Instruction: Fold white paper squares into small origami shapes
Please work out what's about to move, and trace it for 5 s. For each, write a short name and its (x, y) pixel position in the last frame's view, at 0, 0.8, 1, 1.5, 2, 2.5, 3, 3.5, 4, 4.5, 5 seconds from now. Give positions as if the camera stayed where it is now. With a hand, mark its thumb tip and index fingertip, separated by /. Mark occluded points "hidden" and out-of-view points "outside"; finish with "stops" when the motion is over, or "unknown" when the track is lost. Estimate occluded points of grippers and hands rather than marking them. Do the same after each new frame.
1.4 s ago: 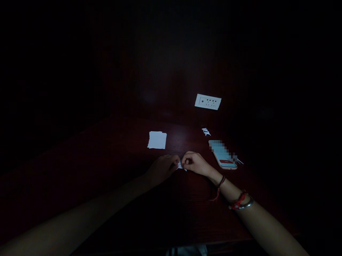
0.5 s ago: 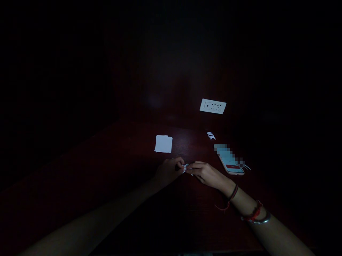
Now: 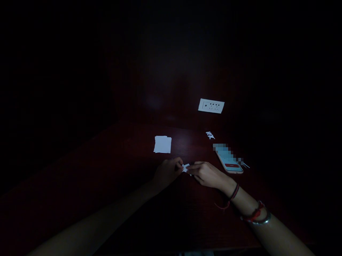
left hand: (182, 167)/(184, 166) (181, 169)/(185, 170) (184, 173)/(186, 176) (185, 176)/(190, 176) (182, 178)/(190, 174) (181, 180)/(191, 174) (179, 180)/(189, 174) (179, 180)/(189, 174) (179, 178)/(189, 171) (179, 179)/(188, 172) (183, 175)/(189, 170)
right hand: (195, 174)/(188, 177) (199, 167)/(188, 168) (197, 163)/(192, 159) (192, 167)/(188, 162) (193, 168)/(189, 167) (193, 170)/(190, 171) (195, 169)/(189, 169) (196, 172)/(188, 172) (196, 172)/(188, 171) (197, 173)/(192, 173) (194, 171)/(189, 168)

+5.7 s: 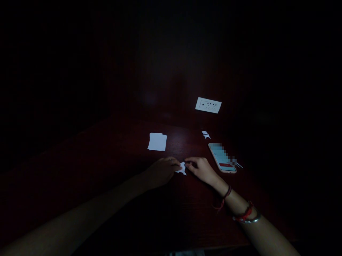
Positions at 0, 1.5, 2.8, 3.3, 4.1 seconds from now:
small folded white paper star: (182, 169) (188, 161) (206, 139) (206, 139) hidden
left hand: (174, 172)/(184, 170) (166, 160)/(172, 157) (192, 139)/(193, 139) (193, 139)/(193, 139) (184, 142)/(187, 140)
right hand: (187, 165)/(184, 160) (190, 166)/(183, 147) (208, 140)/(203, 134) (208, 139)/(204, 133) (206, 145)/(203, 137)

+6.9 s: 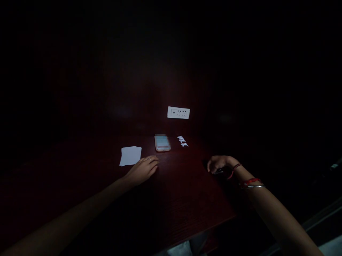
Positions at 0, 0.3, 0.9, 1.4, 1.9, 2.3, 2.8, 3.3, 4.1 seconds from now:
white paper sheet: hidden hidden (127, 157) (126, 157) (125, 157) (125, 160) (125, 158) (143, 169) (149, 177)
left hand: (156, 167)/(160, 164) (129, 166)/(130, 158) (126, 163)/(129, 158) (120, 161)/(125, 156) (116, 157)/(121, 150) (116, 157)/(120, 152) (117, 160)/(121, 156) (135, 173)/(140, 168) (139, 177)/(141, 177)
right hand: (213, 172)/(208, 172) (171, 163)/(167, 164) (133, 164)/(131, 164) (131, 162)/(135, 161) (136, 160)/(137, 160) (131, 166)/(132, 161) (132, 161)/(133, 155) (155, 168)/(149, 169) (158, 174)/(155, 176)

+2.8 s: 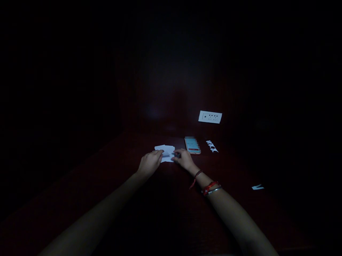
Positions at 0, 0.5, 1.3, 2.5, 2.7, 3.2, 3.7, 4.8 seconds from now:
white paper sheet: (167, 154) (183, 167) (188, 176) (192, 176) (192, 178) (193, 178) (193, 179) (195, 177)
left hand: (162, 156)/(164, 152) (177, 170)/(181, 166) (179, 174)/(181, 174) (180, 175)/(185, 173) (180, 175)/(185, 173) (180, 175)/(185, 173) (180, 174)/(185, 172) (179, 176)/(188, 174)
right hand: (173, 159)/(173, 153) (194, 168)/(189, 168) (197, 175)/(193, 176) (194, 170)/(192, 165) (195, 171)/(191, 168) (194, 170)/(188, 164) (192, 174)/(186, 171) (196, 169)/(191, 167)

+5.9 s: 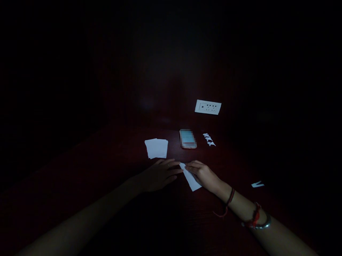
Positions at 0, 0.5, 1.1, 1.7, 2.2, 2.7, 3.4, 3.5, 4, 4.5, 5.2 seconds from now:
white paper sheet: (192, 178) (191, 177) (191, 177) (191, 177) (191, 178) (192, 179) (192, 179) (192, 179) (192, 177) (197, 184) (198, 188)
left hand: (175, 177)/(183, 171) (175, 175)/(183, 170) (175, 174)/(182, 166) (175, 174)/(182, 166) (175, 175)/(182, 167) (175, 175)/(182, 168) (175, 175)/(183, 168) (175, 175)/(183, 168) (174, 175)/(182, 167) (179, 176)/(185, 172) (182, 170)/(183, 171)
right hand: (190, 172)/(183, 168) (189, 172)/(182, 169) (188, 173)/(182, 172) (187, 173)/(182, 172) (188, 173)/(181, 173) (191, 171)/(183, 170) (189, 170)/(182, 163) (189, 170)/(183, 164) (199, 169)/(199, 172) (192, 172)/(191, 172) (188, 170)/(186, 170)

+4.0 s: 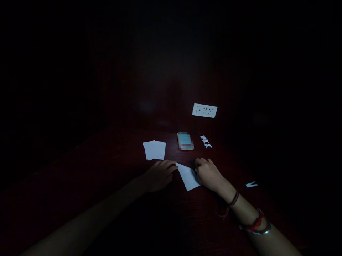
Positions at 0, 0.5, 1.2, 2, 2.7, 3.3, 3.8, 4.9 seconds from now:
white paper sheet: (189, 177) (194, 184) (194, 186) (191, 182) (192, 175) (186, 182) (183, 181) (179, 183)
left hand: (172, 175)/(179, 168) (177, 176)/(183, 172) (180, 170)/(181, 171) (179, 168)/(180, 168) (171, 163)/(174, 163) (177, 187)/(188, 184) (175, 183)/(185, 182) (171, 182)/(183, 177)
right hand: (195, 169)/(195, 172) (189, 173)/(188, 173) (185, 170)/(184, 170) (186, 170)/(185, 170) (195, 161)/(193, 162) (192, 170)/(188, 163) (190, 168)/(188, 162) (190, 178)/(187, 181)

